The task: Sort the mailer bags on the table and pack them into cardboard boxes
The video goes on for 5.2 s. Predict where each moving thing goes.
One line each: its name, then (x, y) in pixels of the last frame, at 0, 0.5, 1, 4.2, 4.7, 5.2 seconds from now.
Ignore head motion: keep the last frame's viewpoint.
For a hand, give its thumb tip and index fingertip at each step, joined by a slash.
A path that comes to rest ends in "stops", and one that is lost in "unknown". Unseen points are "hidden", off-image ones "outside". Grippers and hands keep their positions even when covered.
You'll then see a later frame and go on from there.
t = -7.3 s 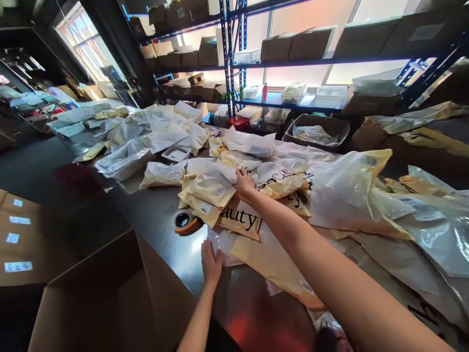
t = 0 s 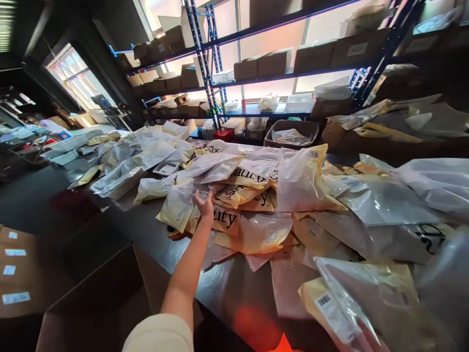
bunch of yellow and white beauty mailer bags: (192, 194) (184, 204) (184, 204) (184, 204) hidden hidden
left hand: (207, 199)/(196, 196) (219, 284)/(216, 269) (221, 282)/(218, 267) unknown

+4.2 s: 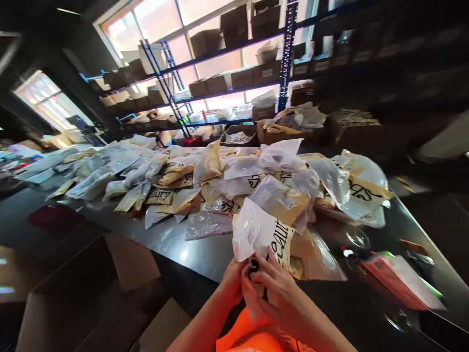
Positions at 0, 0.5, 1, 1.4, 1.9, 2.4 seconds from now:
clear and yellow mailer bag: (311, 257) (302, 246) (306, 256) (306, 253) (310, 256) (317, 268)
right hand: (255, 292)/(249, 283) (294, 269)/(293, 261) (301, 246)/(315, 249) (286, 260)/(300, 254) outside outside

